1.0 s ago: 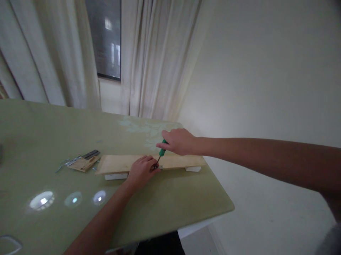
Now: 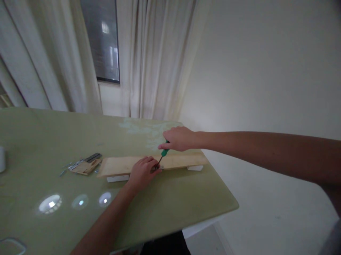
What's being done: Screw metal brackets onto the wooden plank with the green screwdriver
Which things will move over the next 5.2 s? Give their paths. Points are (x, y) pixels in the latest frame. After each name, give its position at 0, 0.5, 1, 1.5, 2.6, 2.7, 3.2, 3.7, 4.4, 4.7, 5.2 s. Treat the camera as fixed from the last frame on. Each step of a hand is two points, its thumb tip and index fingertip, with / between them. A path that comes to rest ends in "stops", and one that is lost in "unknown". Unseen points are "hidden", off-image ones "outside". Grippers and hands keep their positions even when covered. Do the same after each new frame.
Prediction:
right hand: (159, 150)/(167, 142) (156, 148)/(159, 142) (156, 144)/(154, 138) (161, 151)/(154, 140) (167, 149)/(157, 141) (167, 149)/(158, 144) (165, 151)/(157, 144) (166, 149)/(156, 142) (161, 151)/(159, 142) (164, 151)/(157, 142) (165, 152)/(157, 143)

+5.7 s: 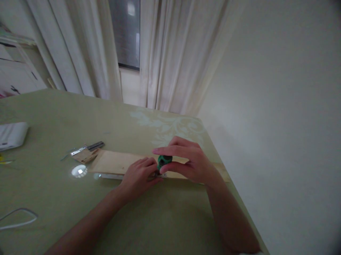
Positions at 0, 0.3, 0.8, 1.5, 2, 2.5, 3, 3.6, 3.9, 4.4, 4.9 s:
green-handled screwdriver: (162, 163) (163, 162) (161, 157) (162, 160) (163, 159) (199, 141) (197, 153) (187, 158) (176, 168) (177, 169) (179, 167)
small metal screw: hidden hidden hidden hidden hidden hidden hidden hidden (139, 147) (145, 156) (149, 159)
left hand: (160, 176)/(159, 173) (160, 177)/(158, 174) (160, 175)/(158, 173) (160, 177)/(159, 174) (160, 176)/(159, 173) (136, 148)/(136, 147) (78, 154)/(79, 153) (83, 139)/(82, 141) (134, 148)/(136, 146) (143, 157)/(145, 157) (145, 160)/(150, 159)
right hand: (161, 170)/(154, 152) (162, 160)/(154, 150) (158, 162)/(151, 143) (166, 160)/(155, 148) (163, 164)/(160, 150) (206, 151)/(212, 153) (196, 164)/(200, 160) (192, 168)/(193, 162) (186, 176)/(185, 170) (187, 178)/(186, 172) (189, 172)/(192, 165)

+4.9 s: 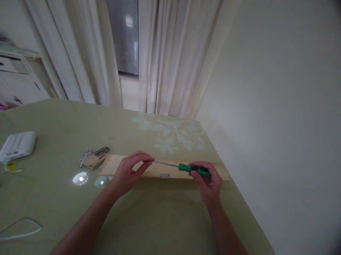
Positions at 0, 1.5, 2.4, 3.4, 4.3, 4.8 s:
green-handled screwdriver: (182, 167) (196, 157) (196, 162) (194, 164) (204, 162) (203, 162)
small metal screw: (154, 161) (169, 174) hidden (165, 168) (168, 175) (169, 176)
left hand: (150, 162)/(155, 161) (164, 178)/(163, 172) (163, 176)/(169, 176) (165, 168)/(165, 168) (167, 172)/(169, 173) (167, 173)/(170, 175)
right hand: (192, 171)/(194, 165) (205, 151)/(207, 151) (207, 157)/(208, 157) (206, 159)/(208, 158) (218, 158)/(219, 158) (217, 158)/(218, 158)

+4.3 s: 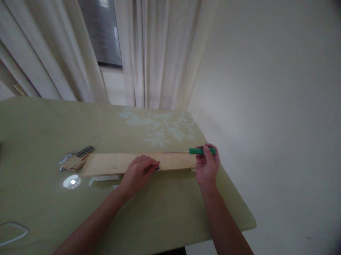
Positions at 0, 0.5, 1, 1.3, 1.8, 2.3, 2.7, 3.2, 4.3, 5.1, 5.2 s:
green-handled screwdriver: (192, 151) (192, 151) (185, 151) (169, 139) (163, 141) (161, 146) (162, 149) (159, 150) (158, 154) (167, 150) (165, 151)
left hand: (156, 164)/(159, 166) (157, 166)/(160, 167) (158, 167)/(159, 165) (159, 167)/(160, 166) (158, 167)/(157, 167) (160, 169)/(158, 167) stops
right hand: (205, 146)/(206, 145) (204, 146)/(206, 145) (186, 141)/(192, 133) (162, 138)/(166, 129) (154, 142)/(155, 133) (157, 144)/(151, 130) (155, 146)/(151, 135) (159, 149)/(146, 134) (159, 154)/(147, 142) (165, 151)/(158, 139) (168, 149)/(154, 132)

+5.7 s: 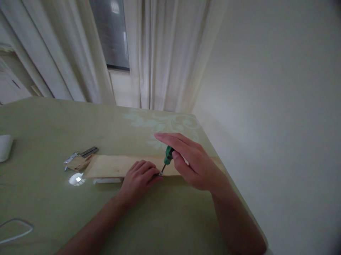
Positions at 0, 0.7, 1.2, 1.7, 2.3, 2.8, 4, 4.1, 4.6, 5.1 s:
right hand: (175, 154)/(154, 138) (161, 155)/(162, 151) (159, 159)/(158, 147) (159, 157)/(159, 145) (163, 159)/(158, 141) (166, 160)/(157, 142) (175, 155)/(158, 136) (170, 157)/(155, 141) (165, 158)/(157, 137) (162, 161)/(153, 145)

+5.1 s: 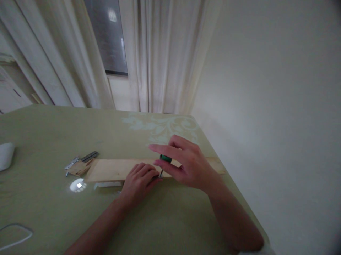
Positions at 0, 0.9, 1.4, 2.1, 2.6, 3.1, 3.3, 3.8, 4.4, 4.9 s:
small metal screw: (160, 176) (161, 176) (159, 176) (160, 177) (158, 178) (155, 179) stops
right hand: (160, 162)/(151, 148) (161, 160)/(149, 148) (164, 158)/(155, 151) (161, 162)/(151, 140) (166, 159)/(161, 142) (163, 162)/(168, 146) (162, 169)/(159, 156) (171, 162)/(174, 151) (170, 163)/(176, 151) (172, 165)/(170, 152)

